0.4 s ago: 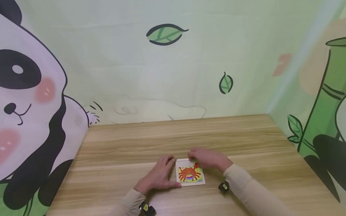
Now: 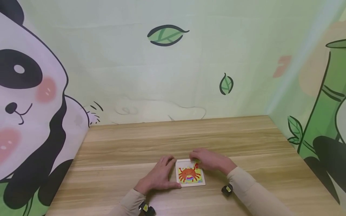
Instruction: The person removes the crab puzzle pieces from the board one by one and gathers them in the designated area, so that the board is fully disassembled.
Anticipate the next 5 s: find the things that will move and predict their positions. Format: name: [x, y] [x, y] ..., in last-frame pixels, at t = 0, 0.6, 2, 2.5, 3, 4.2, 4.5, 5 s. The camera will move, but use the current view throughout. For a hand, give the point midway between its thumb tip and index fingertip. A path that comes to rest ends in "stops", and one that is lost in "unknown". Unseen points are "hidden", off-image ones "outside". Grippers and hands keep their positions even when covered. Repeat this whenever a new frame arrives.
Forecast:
puzzle piece with red crab claw: [196, 166] [197, 165] [208, 155] [215, 153] [222, 153] [234, 158] [236, 160] [237, 161]
right hand: [192, 159] [192, 159] [201, 151] [208, 149] [215, 148] [225, 152] [227, 154] [230, 157]

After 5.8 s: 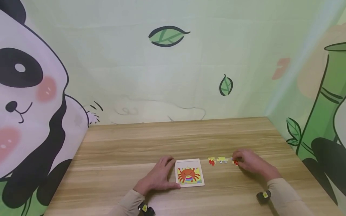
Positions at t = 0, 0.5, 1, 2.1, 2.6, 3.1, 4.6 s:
right hand: [228, 158] [226, 156] [219, 153] [193, 156] [186, 160] [181, 164] [179, 167]

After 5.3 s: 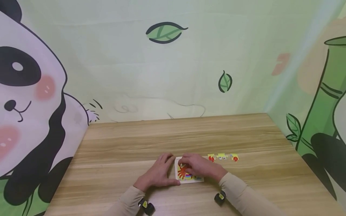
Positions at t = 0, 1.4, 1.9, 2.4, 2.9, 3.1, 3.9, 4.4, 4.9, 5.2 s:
puzzle piece with crab legs: [181, 169] [182, 168] [185, 165] [194, 161] [201, 158] [204, 157] [212, 165] [214, 168] stops
right hand: [179, 164] [180, 162] [182, 160] [190, 156] [197, 154] [200, 154] [208, 160] [210, 163] stops

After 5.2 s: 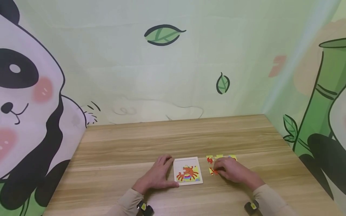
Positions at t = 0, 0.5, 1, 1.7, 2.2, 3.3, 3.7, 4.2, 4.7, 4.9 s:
right hand: [210, 166] [209, 168] [209, 168] [207, 164] [200, 160] [186, 162] [183, 164] stops

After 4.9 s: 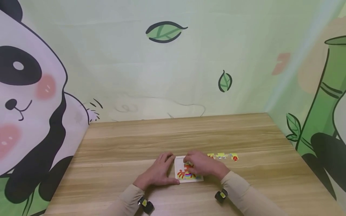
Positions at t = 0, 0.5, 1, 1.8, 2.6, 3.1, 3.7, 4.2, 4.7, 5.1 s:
puzzle piece with orange crab body: [188, 168] [188, 168] [188, 168] [188, 168] [188, 167] [188, 167] [188, 167] [188, 164] [192, 162] [198, 159]
right hand: [183, 162] [182, 162] [182, 164] [182, 163] [182, 164] [182, 163] [181, 164] [181, 162] [184, 159] [190, 156]

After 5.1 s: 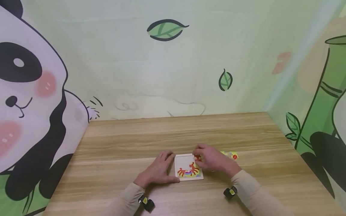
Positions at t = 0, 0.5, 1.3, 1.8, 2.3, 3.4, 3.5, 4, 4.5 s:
puzzle piece with orange crab body: [198, 158] [208, 157] [222, 164] [225, 165] [225, 166] hidden hidden hidden hidden
right hand: [190, 155] [200, 154] [213, 161] [216, 162] [216, 163] [204, 158] [201, 158] [192, 159] [188, 161]

